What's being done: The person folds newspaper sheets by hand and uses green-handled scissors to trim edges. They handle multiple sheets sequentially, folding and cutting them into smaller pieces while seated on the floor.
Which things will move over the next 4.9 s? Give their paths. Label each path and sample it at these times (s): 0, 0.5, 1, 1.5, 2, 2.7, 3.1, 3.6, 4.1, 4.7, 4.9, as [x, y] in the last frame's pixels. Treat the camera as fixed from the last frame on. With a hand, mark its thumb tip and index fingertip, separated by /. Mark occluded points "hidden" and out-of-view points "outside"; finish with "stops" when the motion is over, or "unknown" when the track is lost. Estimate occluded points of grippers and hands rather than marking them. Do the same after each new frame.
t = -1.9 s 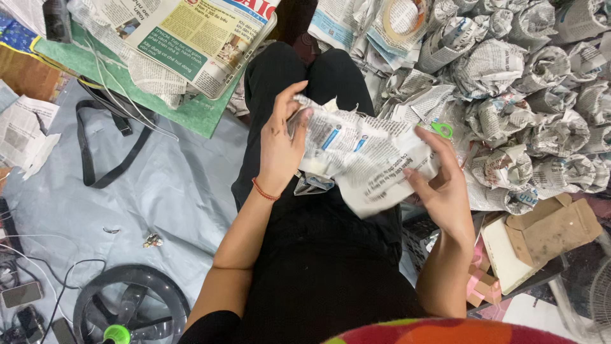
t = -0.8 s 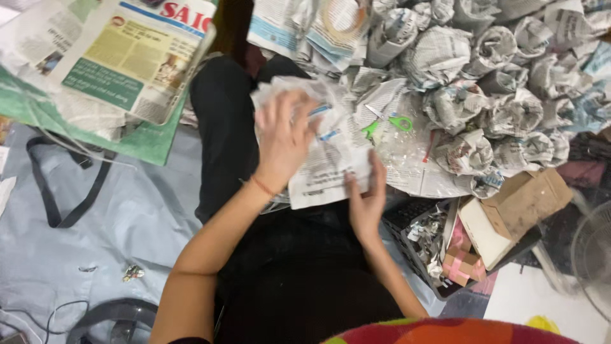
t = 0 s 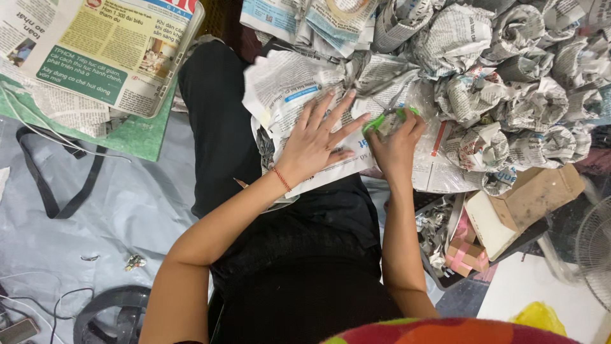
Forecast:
newspaper sheet with blue headline: [304, 122] [296, 130] [287, 140] [365, 133] [373, 122] stops
green-handled scissors: [389, 115] [391, 116] [400, 116] [415, 123] [427, 162] [399, 194] [406, 191] [402, 190] [398, 185] stops
left hand: [356, 158]/[368, 115] [349, 162]/[344, 109] [325, 122]/[345, 98] [402, 148]/[408, 124] [393, 151]/[416, 105] [394, 138]/[415, 108] [396, 165]/[394, 133] [380, 170]/[380, 150] [380, 171]/[378, 150] [375, 173]/[371, 152] [374, 175]/[369, 155]
right hand: [371, 131]/[408, 107] [380, 134]/[410, 111] [393, 134]/[412, 113] [395, 139]/[423, 118] [404, 172]/[425, 161] [389, 205]/[381, 196] [395, 203]/[386, 193] [389, 200]/[384, 192] [389, 194]/[380, 189] [377, 192]/[378, 187] [378, 195]/[378, 188]

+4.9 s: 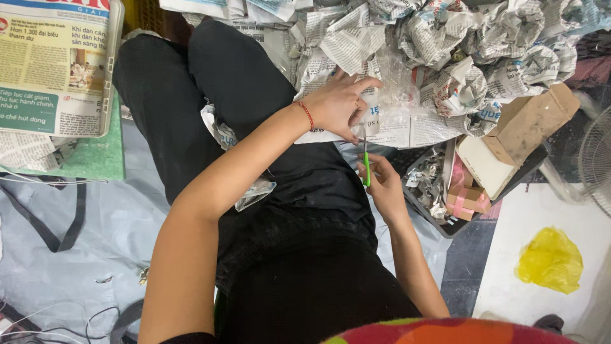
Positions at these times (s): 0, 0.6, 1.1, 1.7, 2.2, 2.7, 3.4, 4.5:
newspaper sheet with blue headline: [337, 92] [336, 93] [334, 89] [333, 90] [334, 84] [333, 82] [334, 87] [337, 72]
green-handled scissors: [366, 155] [368, 150] [369, 144] [369, 132] [376, 128] [375, 123] [372, 126] [380, 118]
left hand: [351, 147]/[340, 127] [351, 138]/[353, 132] [352, 134]/[386, 106] [351, 141]/[363, 130] [363, 130]/[361, 121] [360, 132]/[359, 125] [351, 142]/[356, 133] [365, 80]/[364, 79]
right hand: [359, 167]/[360, 158] [366, 157]/[363, 155] [365, 152]/[363, 145] [365, 140]/[363, 137] [378, 133]/[371, 132] [374, 129]/[369, 130] [372, 131]/[367, 132] [384, 122]/[368, 124]

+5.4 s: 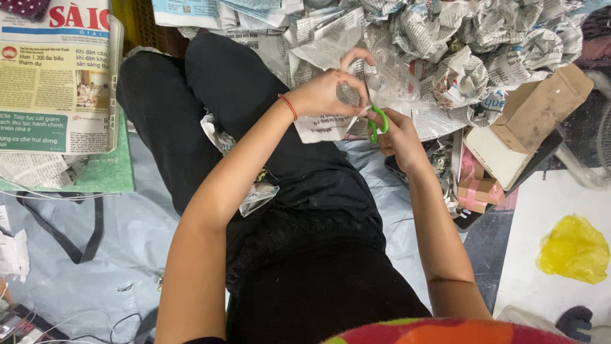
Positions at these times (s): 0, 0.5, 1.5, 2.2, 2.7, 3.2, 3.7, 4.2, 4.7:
newspaper sheet with blue headline: [329, 84] [328, 86] [321, 87] [321, 89] [322, 88] [326, 90] [329, 75] [322, 60] [323, 59]
green-handled scissors: [373, 109] [367, 109] [366, 105] [364, 98] [366, 95] [366, 99] [363, 97] [369, 97] [365, 87]
left hand: [365, 119]/[356, 110] [356, 119]/[354, 109] [355, 139]/[347, 129] [349, 150]/[349, 137] [350, 147]/[349, 135] [352, 129]/[347, 120] [322, 63]/[323, 68] [334, 65]/[333, 37] [339, 65]/[336, 69]
right hand: [374, 113]/[369, 119] [365, 120]/[363, 119] [365, 117]/[364, 111] [361, 107]/[362, 107] [363, 101]/[362, 101] [364, 106]/[362, 100] [358, 110]/[359, 104] [365, 105]/[365, 107] [357, 94]/[362, 92]

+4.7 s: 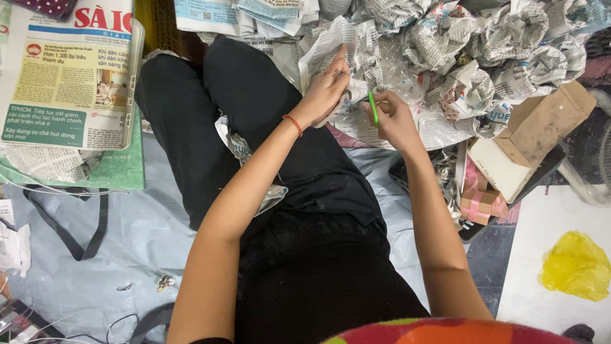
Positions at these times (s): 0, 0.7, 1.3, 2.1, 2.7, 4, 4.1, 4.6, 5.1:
newspaper sheet with blue headline: [332, 69] [340, 86] [339, 76] [342, 78] [339, 79] [342, 87] stops
green-handled scissors: [371, 97] [376, 109] [372, 109] [370, 110] [369, 113] [371, 104] [371, 104] [372, 98] [376, 95]
left hand: [347, 75]/[344, 79] [357, 113]/[353, 103] [357, 82]/[356, 76] [357, 83]/[356, 78] [357, 80]/[356, 73] [362, 86]/[365, 79] [361, 87]/[368, 70] [362, 90]/[364, 83] [360, 92]/[360, 87]
right hand: [364, 105]/[369, 103] [374, 117]/[374, 116] [366, 117]/[367, 114] [364, 120]/[366, 113] [364, 122]/[367, 122] [364, 110]/[366, 110] [365, 109]/[367, 110] [367, 105]/[366, 109] [374, 97]/[371, 107]

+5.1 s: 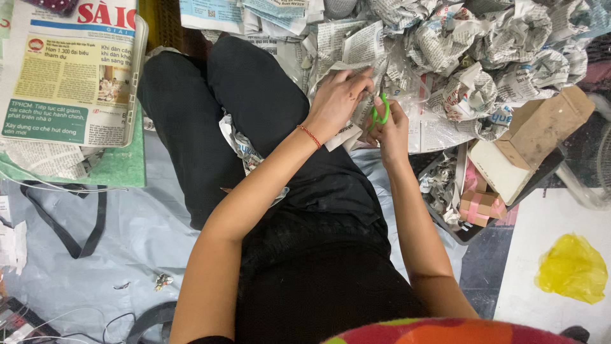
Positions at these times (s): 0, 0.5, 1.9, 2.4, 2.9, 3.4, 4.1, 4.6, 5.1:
newspaper sheet with blue headline: [347, 91] [349, 91] [347, 68] [348, 65] [343, 59] [346, 87] [373, 58] [357, 117] [336, 145]
green-handled scissors: [381, 97] [382, 95] [413, 48] outside [400, 86] [396, 95] stops
left hand: [365, 93]/[365, 88] [367, 93]/[367, 88] [358, 67]/[357, 37] [338, 42]/[345, 32] [360, 64]/[356, 65] [368, 139]/[370, 93] [328, 41]/[307, 19] [331, 97]/[336, 70] [307, 152]/[299, 81]
right hand: [380, 99]/[376, 109] [378, 97]/[375, 104] [390, 42]/[420, 20] outside [385, 101]/[414, 59] [398, 103]/[407, 92] [382, 85]/[394, 76] [347, 159]/[342, 156] [343, 175]/[339, 159]

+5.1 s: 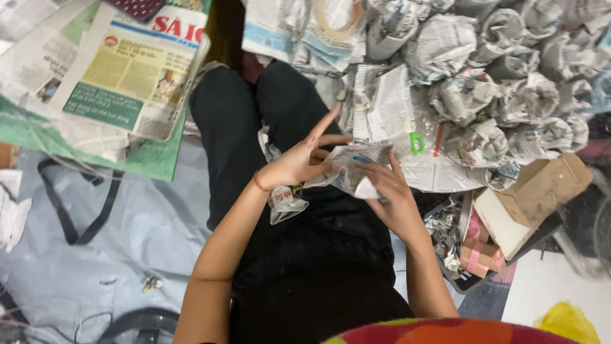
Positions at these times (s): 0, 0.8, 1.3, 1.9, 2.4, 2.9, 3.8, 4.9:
newspaper sheet with blue headline: [361, 167] [327, 167] [341, 154] [331, 164] [327, 163] [301, 144] [313, 148] [336, 212]
left hand: [337, 169]/[337, 111] [280, 192]/[285, 149] [289, 191]/[286, 165] [274, 172]/[270, 166] [267, 176]/[258, 165] [268, 175]/[243, 173] [262, 178]/[216, 142] [312, 208]/[320, 207]
right hand: [363, 195]/[362, 179] [351, 165]/[352, 147] [363, 167]/[382, 160] [358, 171]/[363, 161] [369, 161]/[371, 156] [321, 193]/[353, 146] [362, 160]/[358, 155] [369, 203]/[378, 210]

